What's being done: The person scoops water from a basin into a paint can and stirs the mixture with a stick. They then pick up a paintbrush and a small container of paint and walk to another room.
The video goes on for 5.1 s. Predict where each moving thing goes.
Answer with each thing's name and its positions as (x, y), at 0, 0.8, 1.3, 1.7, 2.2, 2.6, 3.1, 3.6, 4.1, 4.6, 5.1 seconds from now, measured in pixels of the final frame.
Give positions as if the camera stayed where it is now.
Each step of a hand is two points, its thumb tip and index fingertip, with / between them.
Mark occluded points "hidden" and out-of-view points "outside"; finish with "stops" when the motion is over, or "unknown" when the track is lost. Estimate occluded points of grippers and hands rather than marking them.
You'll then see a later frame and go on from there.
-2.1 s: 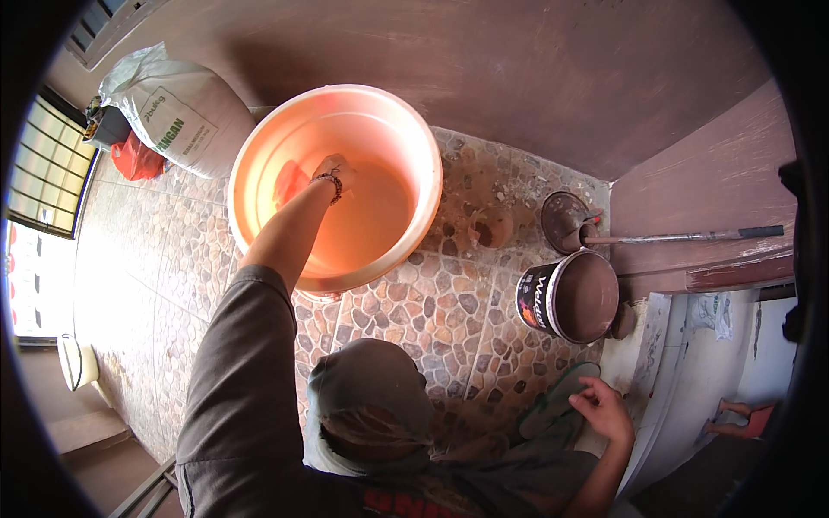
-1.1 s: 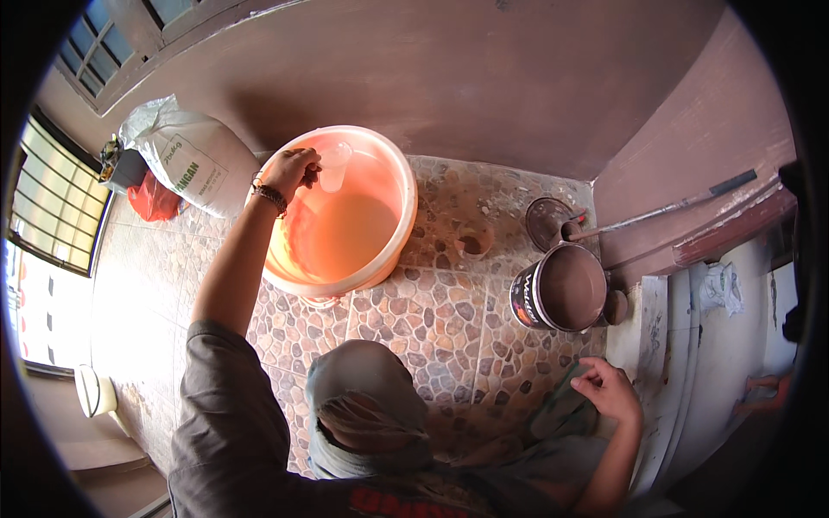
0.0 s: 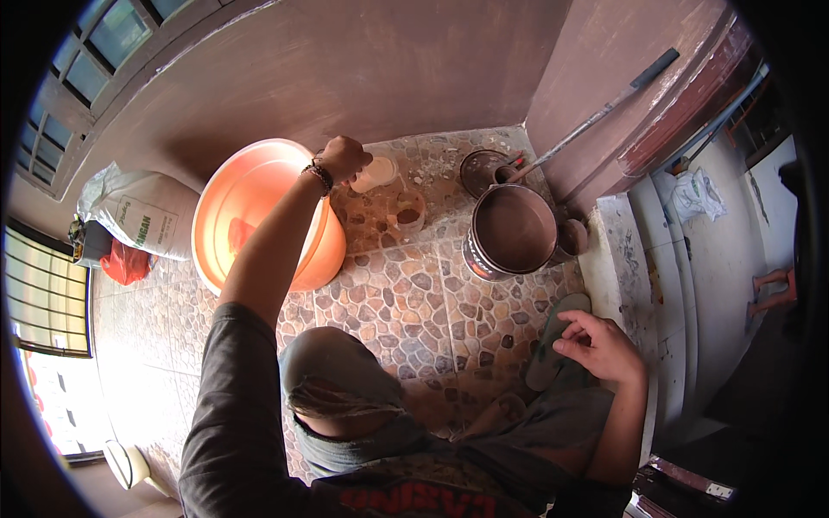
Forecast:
clear plastic cup: (374, 174) (384, 189) (391, 187) (392, 188) (391, 186) (384, 177) (307, 146) (273, 214) (289, 216) (288, 221) (304, 226)
left hand: (363, 158)/(358, 169) (382, 176)/(372, 174) (383, 173)/(379, 172) (385, 176)/(380, 175) (384, 172)/(379, 174) (379, 164)/(369, 165) (283, 139)/(287, 150) (263, 204)/(259, 217) (279, 212)/(272, 221) (279, 215)/(273, 223) (298, 220)/(287, 226)
right hand: (557, 346)/(563, 318) (561, 353)/(568, 322) (562, 355)/(569, 323) (562, 353)/(569, 322) (562, 353)/(568, 323) (560, 351)/(566, 321) (554, 348)/(559, 316) (544, 333)/(551, 309) (541, 327)/(548, 305) (523, 320)/(534, 297) (505, 239)/(517, 221)

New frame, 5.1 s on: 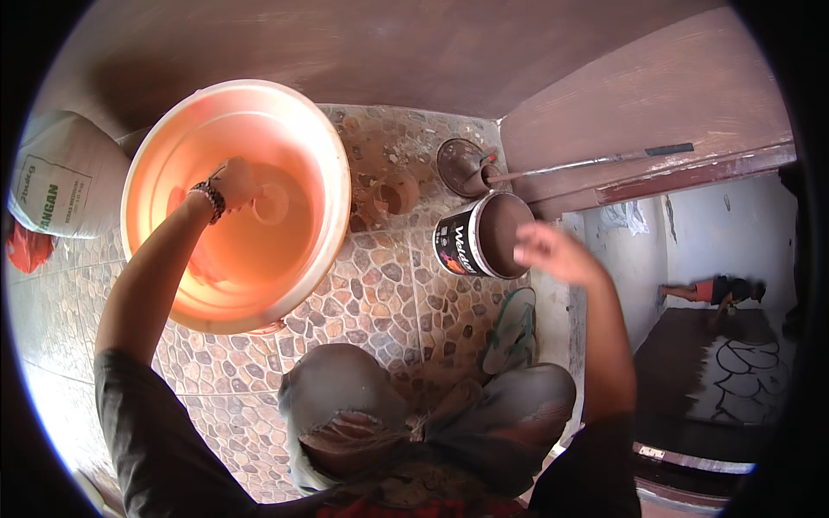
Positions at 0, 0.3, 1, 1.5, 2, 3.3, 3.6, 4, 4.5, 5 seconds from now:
small paintbrush with grey, red-tipped handle: hidden hidden hidden hidden (478, 117) (409, 174) (403, 182) stops
brown paint-stained brush with red tip: (482, 161) (482, 161) (482, 161) (482, 161) (482, 161) (482, 161) (482, 161) (482, 161) (472, 175) (473, 166)
left hand: (262, 194)/(246, 202) (246, 286)/(225, 279) (280, 475)/(241, 485) (268, 491)/(233, 496) (254, 479)/(222, 479) (257, 482)/(220, 473) (253, 477)/(220, 473) (248, 471)/(214, 462) (268, 513)/(234, 513) (269, 507)/(235, 509)
right hand: (518, 255)/(521, 235) (504, 152)/(514, 153) (476, 155)/(477, 161) (480, 139)/(483, 141) (487, 108)/(495, 103) (404, 179)/(413, 167) (411, 200)/(418, 192) (482, 133)/(488, 137) (474, 163)/(485, 169) (479, 148)/(484, 150)

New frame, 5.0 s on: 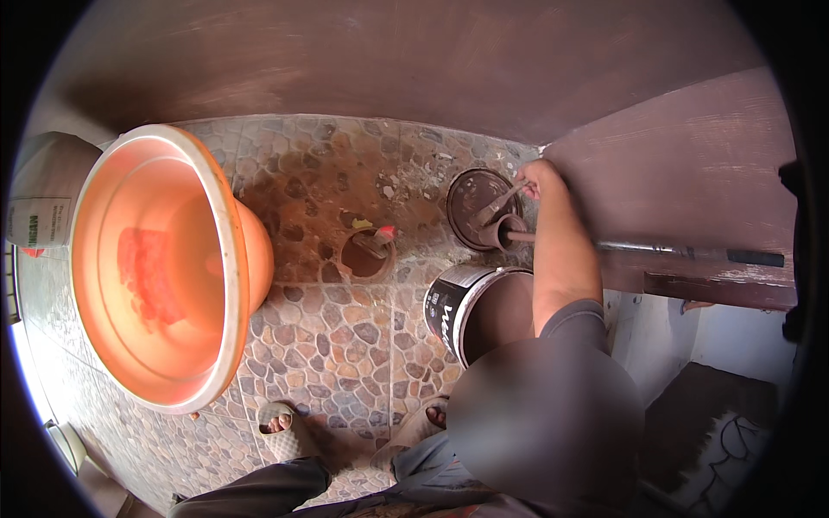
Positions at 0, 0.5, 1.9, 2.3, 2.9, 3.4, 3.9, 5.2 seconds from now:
brown paint-stained brush with red tip: (501, 202) (493, 187) (642, 351) (652, 392) (619, 376) (513, 410) (382, 405) (639, 416)
small plastic container of brown paint: hidden hidden (557, 335) (557, 335) (557, 335) (557, 335) (533, 319) (634, 428)
left hand: outside outside (177, 461)/(163, 455) (203, 482)/(189, 481) (471, 479)/(466, 465) (506, 400)/(510, 391) (382, 412)/(381, 429) (584, 456)/(595, 396)
right hand: (513, 178)/(519, 181) (506, 173)/(515, 163) (686, 344)/(674, 339) (666, 401)/(661, 399) (601, 390)/(606, 382) (516, 414)/(519, 400) (498, 326)/(545, 309) (586, 466)/(637, 417)

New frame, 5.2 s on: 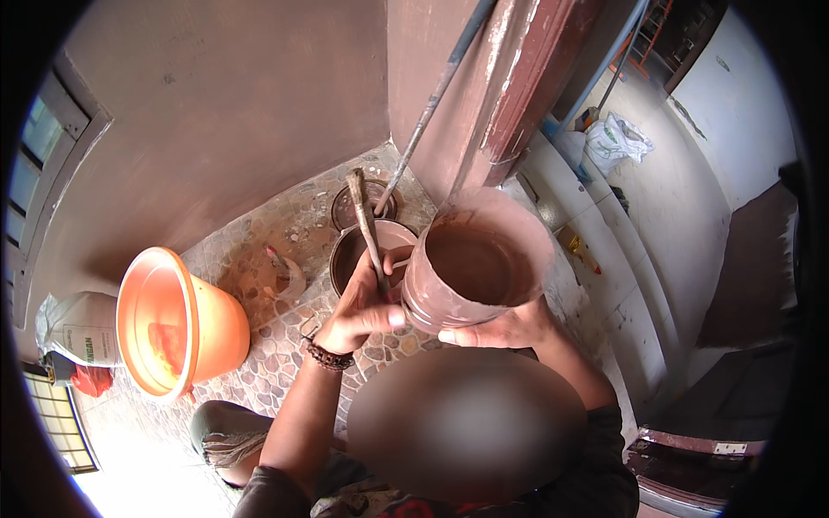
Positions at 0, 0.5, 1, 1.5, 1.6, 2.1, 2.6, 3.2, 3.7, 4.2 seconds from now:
brown paint-stained brush with red tip: (369, 231) (395, 243) (418, 265) (522, 215) (542, 203) (572, 202) (554, 209) stops
small plastic container of brown paint: (477, 263) (454, 288) (534, 262) (540, 224) (544, 225) (550, 232) (542, 233) stops
round paint bucket lid: (363, 206) (363, 206) (363, 206) (363, 206) (363, 206) (363, 206) (363, 206) (363, 206) (371, 217) (381, 211)
left hand: (405, 314)/(396, 257) (444, 375)/(412, 266) (434, 301)/(425, 298) (499, 250)/(488, 227) (518, 236)/(511, 212) (551, 228)/(546, 206) (414, 205)/(397, 195) (302, 214)/(298, 218) (330, 222)/(332, 229) (348, 226)/(345, 231)
right hand: (450, 335)/(458, 249) (442, 362)/(438, 280) (506, 300)/(530, 245) (515, 247)/(554, 221) (516, 248)/(553, 222) (515, 271)/(559, 234) (484, 312)/(486, 283) (417, 115)/(455, 106) (428, 93)/(448, 99) (425, 87)/(438, 96)

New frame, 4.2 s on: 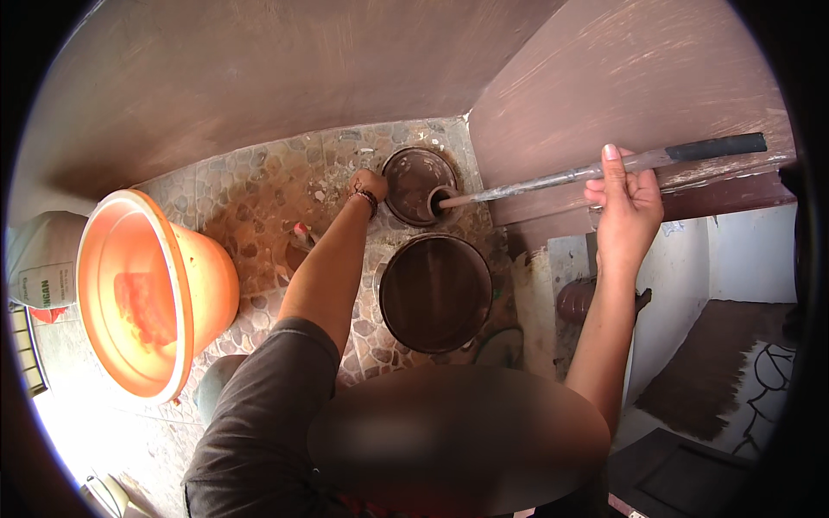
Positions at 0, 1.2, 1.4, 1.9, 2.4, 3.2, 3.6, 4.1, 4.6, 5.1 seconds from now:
round paint bucket lid: (420, 185) (435, 173) (445, 243) (433, 289) (427, 285) (430, 290) stops
long metal pole with dark grip: (596, 170) (677, 169) (700, 285) (687, 350) (731, 251) (670, 254) (717, 247) stops
small paint-coated cup: (442, 201) (466, 158) (483, 229) (456, 278) (434, 283) (454, 293) (474, 313) stops
left hand: (377, 189)/(371, 191) (385, 155)/(386, 165) (392, 217)/(395, 228) (375, 266)/(374, 270) (368, 272)/(359, 281) (367, 272)/(363, 276) (345, 265)/(340, 240) (231, 377)/(278, 300) outside/(598, 406) (577, 403)/(574, 381)

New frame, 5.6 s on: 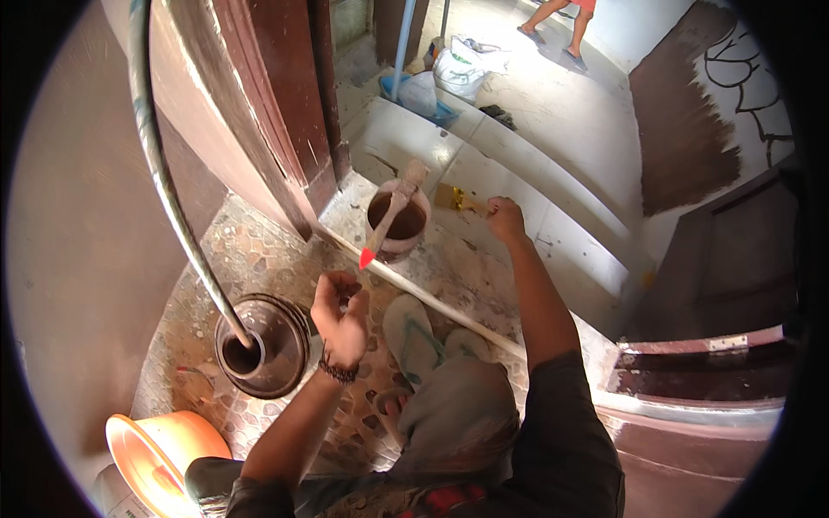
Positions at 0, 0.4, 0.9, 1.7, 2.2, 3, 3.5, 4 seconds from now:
brown paint-stained brush with red tip: (392, 214) (400, 187) (394, 196) (441, 192) (431, 187) (458, 197) (434, 207) (439, 222)
wide yellow paintbrush with gold band: (466, 201) (467, 199) (505, 193) (481, 183) (470, 182) (451, 189) (461, 190) (469, 207)
left hand: (361, 290)/(356, 282) (362, 238)/(351, 250) (382, 242)/(375, 262) (434, 248)/(427, 221) (427, 231)/(415, 216) (442, 265)/(435, 215) (441, 260)/(434, 226) (441, 285)/(433, 251)
right hand: (489, 214)/(491, 204) (481, 207)/(486, 201) (512, 215)/(490, 227) (459, 220)/(436, 208) (454, 222)/(429, 206) (459, 214)/(432, 218) (455, 219)/(433, 230) (467, 229)/(450, 243)

